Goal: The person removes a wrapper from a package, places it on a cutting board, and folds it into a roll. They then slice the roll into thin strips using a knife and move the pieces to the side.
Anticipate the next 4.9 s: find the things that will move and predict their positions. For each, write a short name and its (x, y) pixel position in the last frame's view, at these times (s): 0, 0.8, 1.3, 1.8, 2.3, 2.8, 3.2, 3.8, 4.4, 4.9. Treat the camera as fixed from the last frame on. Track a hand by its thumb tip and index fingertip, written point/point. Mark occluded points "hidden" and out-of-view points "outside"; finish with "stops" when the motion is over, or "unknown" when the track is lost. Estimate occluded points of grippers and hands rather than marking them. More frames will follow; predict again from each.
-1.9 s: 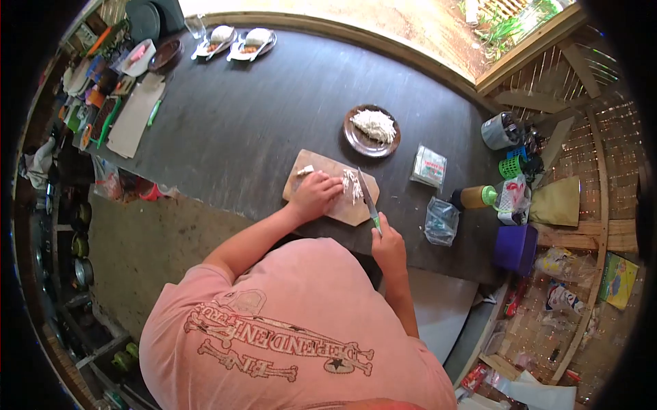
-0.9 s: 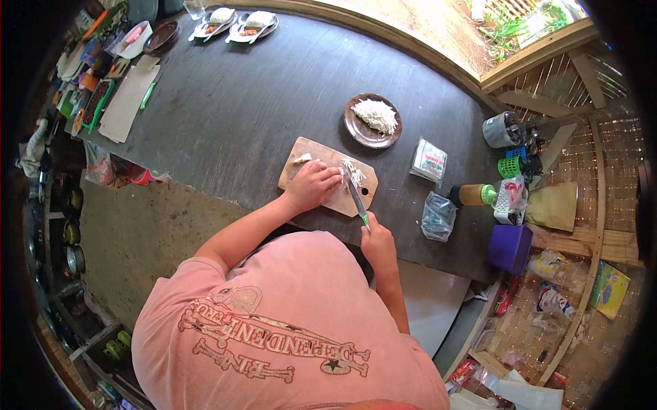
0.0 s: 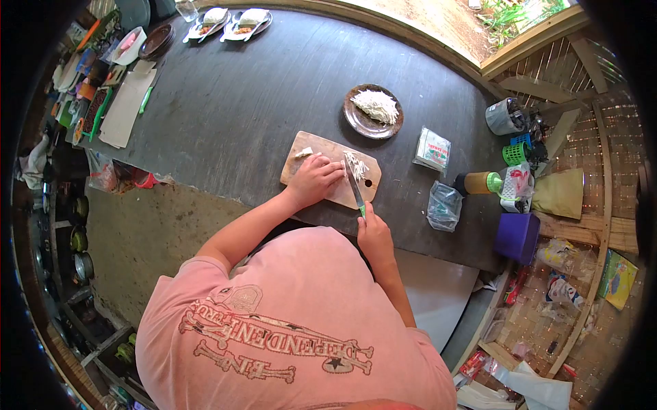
right hand: (360, 217)/(366, 201) (360, 215)/(366, 198) (365, 211)/(370, 198) (360, 210)/(365, 195) (371, 221)/(374, 207) (370, 222)/(373, 212) (369, 223)/(376, 207) (370, 226)/(376, 210) (362, 220)/(369, 202) (359, 221)/(366, 203)

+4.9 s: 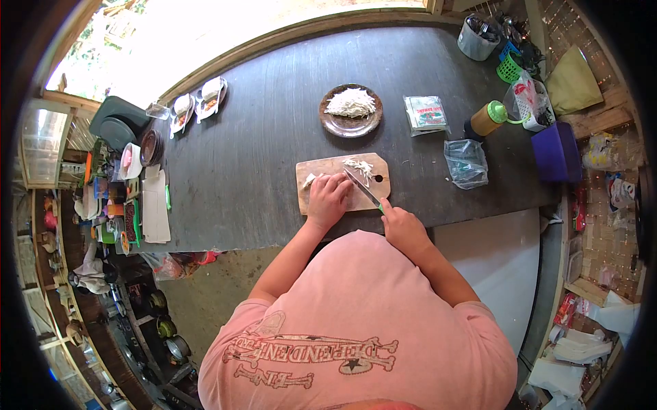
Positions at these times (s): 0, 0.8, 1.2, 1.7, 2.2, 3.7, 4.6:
green-handled kitchen knife: (368, 193) (361, 190) (362, 193) (359, 189) (360, 178) (373, 187) (384, 186)
left hand: (346, 191)/(350, 180) (340, 196)/(349, 182) (341, 195)/(347, 181) (341, 195)/(345, 180) (340, 194)/(344, 180) (328, 216)/(329, 202) (314, 188)/(313, 179)
right hand: (384, 218)/(383, 198) (382, 223)/(380, 200) (377, 221)/(378, 201) (369, 214)/(373, 196) (369, 209)/(374, 189) (399, 190)/(388, 179) (407, 199)/(401, 186)

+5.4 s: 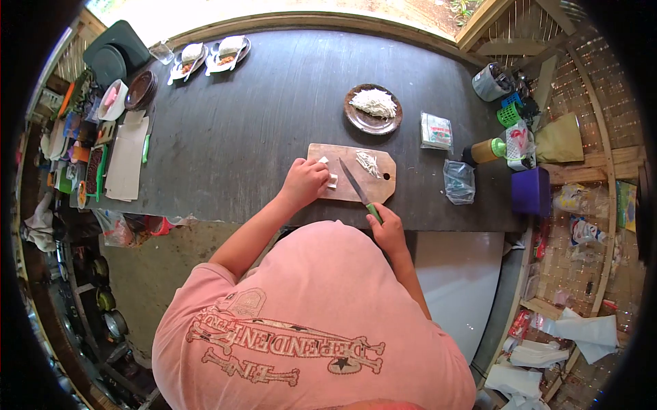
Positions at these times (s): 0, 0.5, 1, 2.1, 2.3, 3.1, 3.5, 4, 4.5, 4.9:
green-handled kitchen knife: (360, 192) (352, 178) (370, 174) (381, 169) (365, 175) (329, 153) (338, 148) (337, 150) (336, 151) (333, 156)
right hand: (369, 213)/(373, 201) (364, 198)/(367, 192) (377, 202)/(379, 180) (384, 197)/(390, 177) (374, 199)/(376, 179) (336, 175)/(341, 166) (337, 176)/(342, 169) (339, 177)/(341, 172) stops

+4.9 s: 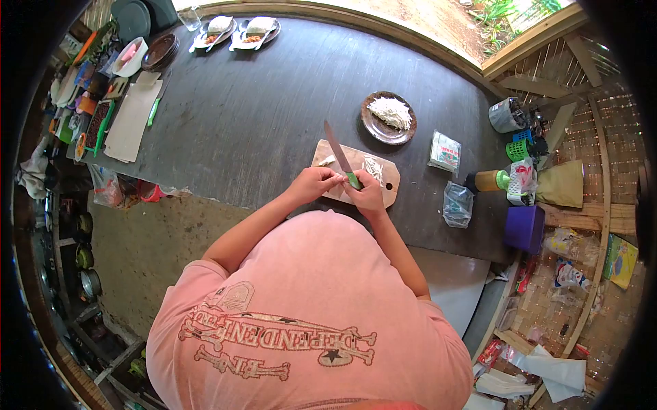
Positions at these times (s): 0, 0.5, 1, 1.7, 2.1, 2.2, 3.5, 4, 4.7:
green-handled kitchen knife: (342, 157) (346, 156) (344, 158) (345, 158) (345, 157) (342, 159) (359, 161) (355, 155) (369, 170)
left hand: (341, 177)/(338, 182) (340, 178)/(341, 180) (340, 179)/(342, 178) (340, 177)/(342, 176) (341, 177)/(343, 177) (340, 176)/(343, 177) (349, 180)/(351, 176) (350, 176)/(349, 171) (342, 190)/(352, 179)
right hand: (343, 180)/(345, 176) (344, 180)/(347, 175) (342, 182)/(343, 178) (342, 180)/(344, 178) (343, 180)/(345, 177) (344, 181)/(346, 178) (352, 182)/(357, 181) (352, 177)/(362, 177) (369, 193)/(374, 182)

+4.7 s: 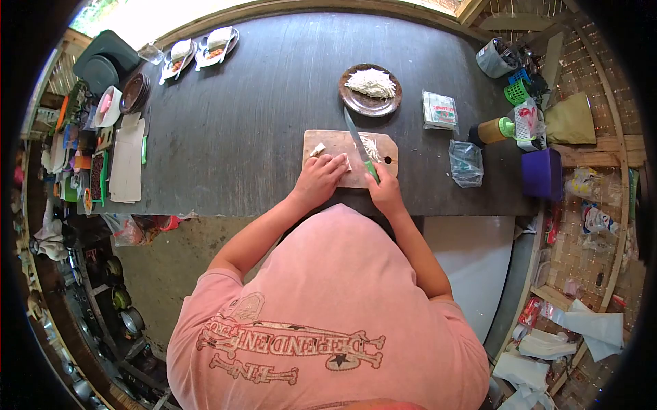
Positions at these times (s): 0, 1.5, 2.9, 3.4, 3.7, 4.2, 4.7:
green-handled kitchen knife: (361, 149) (362, 182) (362, 177) (366, 174) (381, 171) (371, 172) (366, 170)
right hand: (366, 172)/(370, 160) (373, 210)/(374, 189) (372, 198)/(371, 177) (375, 196)/(377, 178) (387, 197)/(388, 180) (379, 196)/(382, 177) (377, 195)/(378, 176)

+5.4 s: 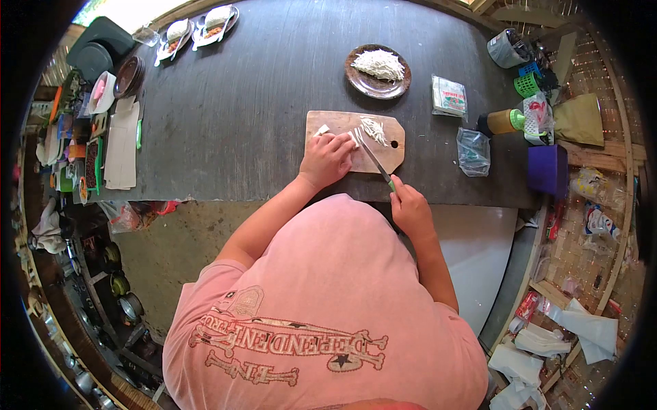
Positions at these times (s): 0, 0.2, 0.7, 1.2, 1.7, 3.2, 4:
green-handled kitchen knife: (378, 164) (379, 164) (372, 154) (371, 156) (361, 144) (387, 157) (370, 159)
right hand: (392, 192)/(393, 173) (392, 191)/(393, 172) (380, 182)/(384, 162) (377, 182)/(382, 163) (370, 173)/(374, 153) (393, 183)/(396, 163) (383, 187)/(384, 168)

